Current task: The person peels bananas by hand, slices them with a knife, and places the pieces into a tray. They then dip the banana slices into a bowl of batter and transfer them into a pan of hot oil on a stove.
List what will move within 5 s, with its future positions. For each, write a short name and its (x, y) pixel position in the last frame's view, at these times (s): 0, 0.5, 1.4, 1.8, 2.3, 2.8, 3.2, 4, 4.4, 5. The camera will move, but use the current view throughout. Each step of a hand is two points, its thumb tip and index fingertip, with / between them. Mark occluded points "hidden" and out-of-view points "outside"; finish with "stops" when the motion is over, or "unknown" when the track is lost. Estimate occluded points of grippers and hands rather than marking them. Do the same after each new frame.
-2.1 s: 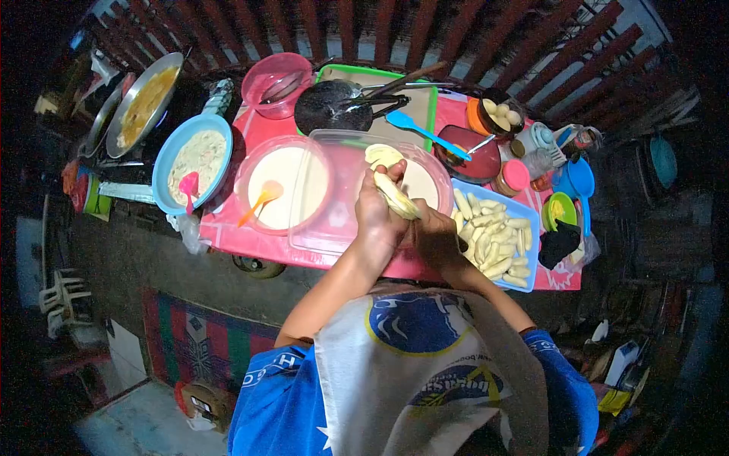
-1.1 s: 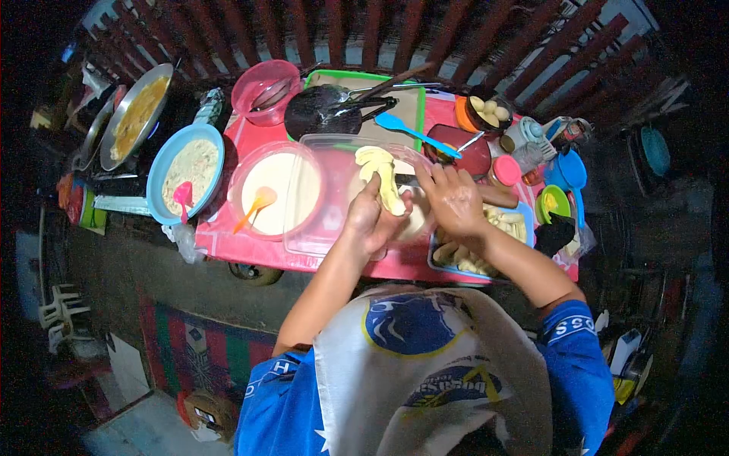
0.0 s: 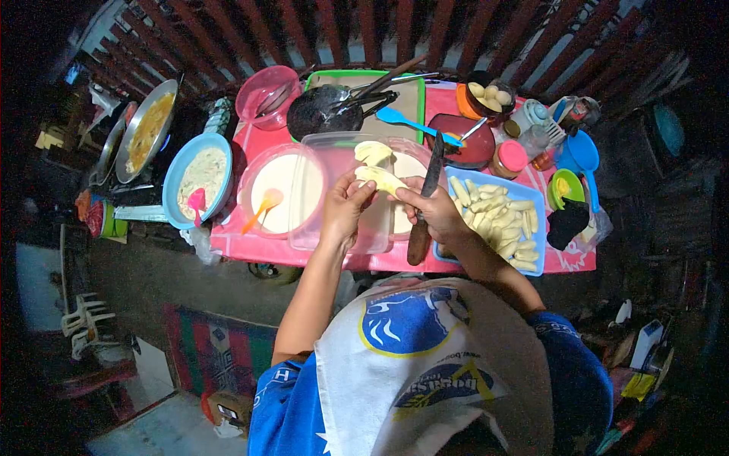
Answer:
wooden-handled knife: (428, 196) (422, 201) (402, 193) (395, 186) (477, 234) (532, 236) (527, 186) (447, 215) (432, 210) (421, 198)
peeled banana: (382, 180) (380, 194) (370, 197) (372, 198) (355, 197) stops
peeled banana: hidden hidden hidden hidden hidden (501, 207) (496, 195) (407, 180) (404, 179) (402, 182)
left hand: (372, 181)/(366, 169) (365, 186)/(363, 179) (352, 189)/(349, 184) (353, 207)/(355, 192) (435, 194)/(438, 183) (498, 214)/(498, 200) (498, 179)/(497, 186) (378, 149)/(395, 145) (374, 147)/(392, 144) (373, 154)/(390, 149)
right hand: (401, 190)/(397, 185) (391, 205)/(395, 195) (377, 191)/(379, 193) (379, 190)/(387, 184) (454, 246)/(455, 253) (519, 239)/(518, 239) (511, 200)/(507, 187) (457, 228)/(456, 213) (441, 226)/(438, 215) (429, 210)/(426, 201)

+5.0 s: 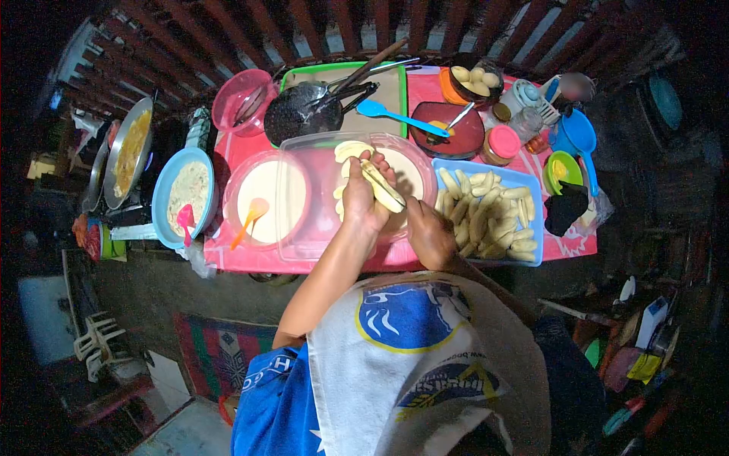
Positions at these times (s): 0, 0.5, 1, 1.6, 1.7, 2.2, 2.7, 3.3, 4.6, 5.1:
wooden-handled knife: (404, 202) (391, 186) (391, 196) (391, 210) (391, 210) (383, 200) (383, 192) hidden (374, 201) (365, 194)
peeled banana: (383, 187) (375, 186) (369, 190) (342, 174) (341, 175) (351, 178) (354, 176) (362, 179) (336, 172) (334, 175)
left hand: (349, 159)/(367, 152) (345, 161)/(359, 153) (336, 164)/(349, 157) (299, 157)/(319, 146) (301, 157)/(320, 147) (314, 157)/(331, 149) (322, 154)/(335, 146) (327, 160)/(339, 154) (299, 155)/(313, 148) (301, 156)/(311, 150)
right hand: (414, 214)/(410, 205) (404, 207)/(395, 189) (386, 200)/(380, 187) (403, 223)/(399, 216) (403, 222)/(399, 215) (396, 214)/(393, 208) (388, 203)/(383, 194) (380, 201)/(372, 180) (387, 212)/(383, 205) (374, 209)/(372, 200)

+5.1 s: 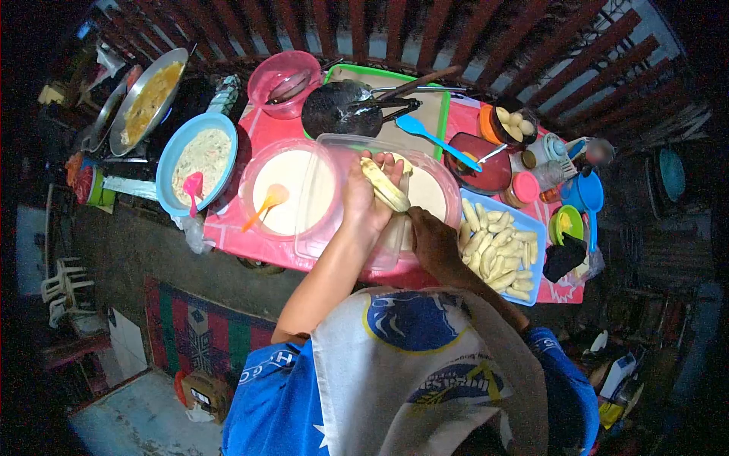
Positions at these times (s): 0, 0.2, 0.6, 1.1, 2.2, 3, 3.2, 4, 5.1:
wooden-handled knife: (408, 210) hidden hidden hidden (462, 190) (433, 220) (424, 219) (386, 188) (415, 131)
peeled banana: (385, 185) (385, 189) (387, 192) (390, 195) (424, 218) (380, 217) (375, 218) (345, 188) (346, 152)
left hand: (356, 157)/(368, 153) (357, 159)/(371, 157) (359, 166)/(370, 162) (360, 168)/(375, 163) (425, 224)/(425, 202) (380, 221)/(368, 200) (365, 213)/(358, 200) (332, 173)/(332, 172) (329, 162)/(325, 150)
right hand: (413, 227)/(413, 218) (410, 224)/(411, 211) (408, 224)/(405, 202) (409, 217)/(405, 201) (451, 209)/(445, 196) (407, 224)/(400, 218) (397, 224)/(393, 218) (360, 189)/(364, 194) (409, 142)/(420, 130)

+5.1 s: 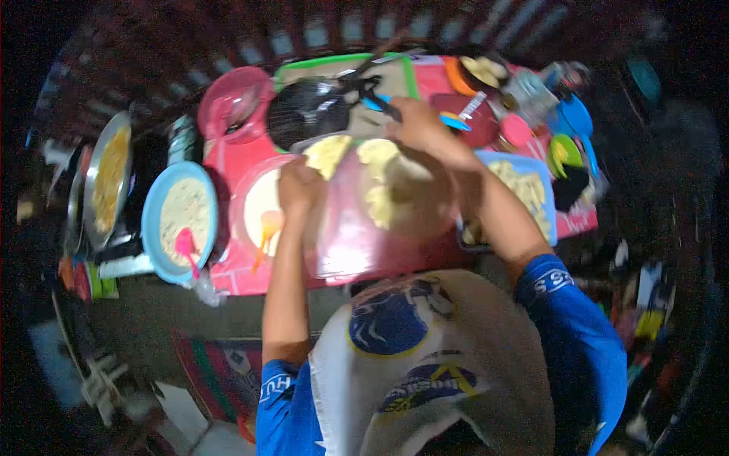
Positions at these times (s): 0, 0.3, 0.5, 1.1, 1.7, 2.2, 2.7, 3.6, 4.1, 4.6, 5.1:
wooden-handled knife: (393, 112) (577, 171) (559, 212) (560, 210) (530, 210) (459, 231) (438, 236) hidden hidden (421, 240) (409, 238)
peeled banana: hidden hidden hidden (500, 161) (472, 190) (401, 209) (395, 213) (390, 225) (376, 221) (357, 212) (364, 217)
left hand: (313, 172)/(304, 160) (422, 157)/(421, 154) (485, 186)/(487, 181) (499, 176)/(499, 166) (444, 166)/(457, 160) (364, 189)/(375, 170) (355, 192)/(366, 180) (352, 208)/(365, 192) (334, 204)/(348, 190) (306, 201)/(320, 184) (317, 203)/(331, 191)
right hand: (391, 126)/(397, 109) (557, 171)/(558, 175) (548, 215)/(548, 215) (550, 213)/(548, 206) (517, 218)/(518, 198) (466, 241)/(466, 233) (450, 248)/(443, 234) (420, 240)/(412, 226) (406, 239)/(400, 219) (434, 247)/(432, 241) (428, 246)/(423, 240)

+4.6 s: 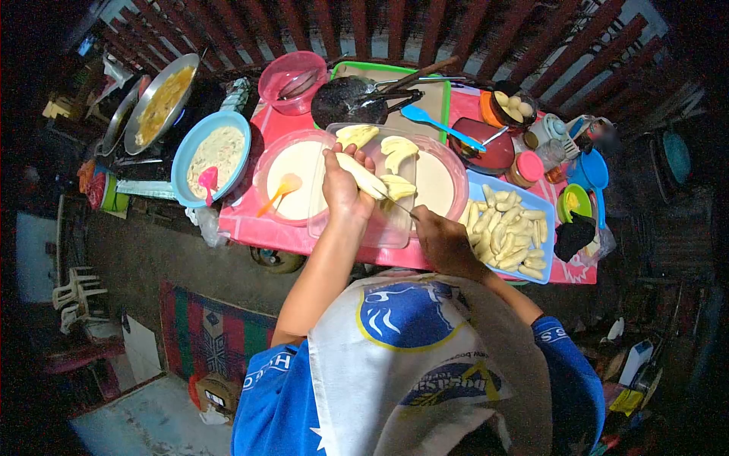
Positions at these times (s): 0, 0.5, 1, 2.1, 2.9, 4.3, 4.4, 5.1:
wooden-handled knife: (409, 213) (400, 209) hidden (405, 218) (392, 210) hidden hidden (429, 184)
peeled banana: (362, 176) (366, 181) (371, 189) (342, 178) (362, 181) (370, 189) stops
left hand: (324, 151)/(340, 144) (332, 157)/(346, 153) (339, 165)/(352, 159) (304, 162)/(320, 152) (324, 160)/(339, 153) (337, 164)/(350, 159) (338, 165)/(350, 160) (352, 167)/(372, 167)
right hand: (419, 223)/(418, 217) (415, 222)/(411, 214) (400, 216)/(397, 203) (412, 230)/(412, 223) (401, 220)/(399, 215) (381, 207)/(379, 188) (379, 207)/(379, 190) (408, 186)/(401, 170)

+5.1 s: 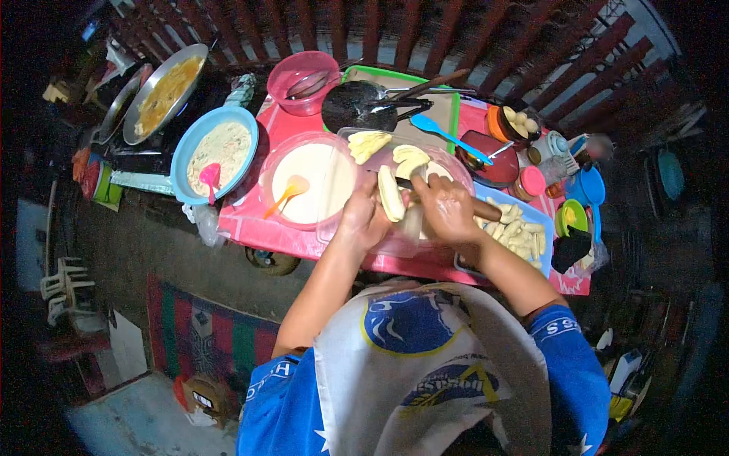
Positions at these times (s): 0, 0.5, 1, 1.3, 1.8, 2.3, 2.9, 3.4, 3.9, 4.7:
wooden-handled knife: (447, 196) (473, 195) (450, 201) (443, 206) (431, 204) (391, 174) (392, 173) (517, 277) (547, 263) (536, 211)
peeled banana: (390, 194) (412, 229) (400, 190) (394, 191) (387, 196) (358, 180) (365, 174) stops
left hand: (371, 174)/(392, 175) (425, 219)/(429, 213) (400, 187)/(390, 173) (393, 193)/(381, 174) (377, 181)/(370, 172) (347, 169)/(335, 158) (356, 184)/(352, 172) (510, 213)/(510, 203) (519, 216)/(512, 204) (515, 212)/(520, 201)
right hand: (425, 197)/(420, 181) (468, 204)/(465, 191) (425, 194)/(421, 195) (420, 195)/(418, 197) (405, 198)/(406, 197) (367, 174)/(377, 175) (388, 186)/(397, 175) (500, 282)/(499, 288) (544, 267)/(544, 267) (533, 221)/(535, 198)

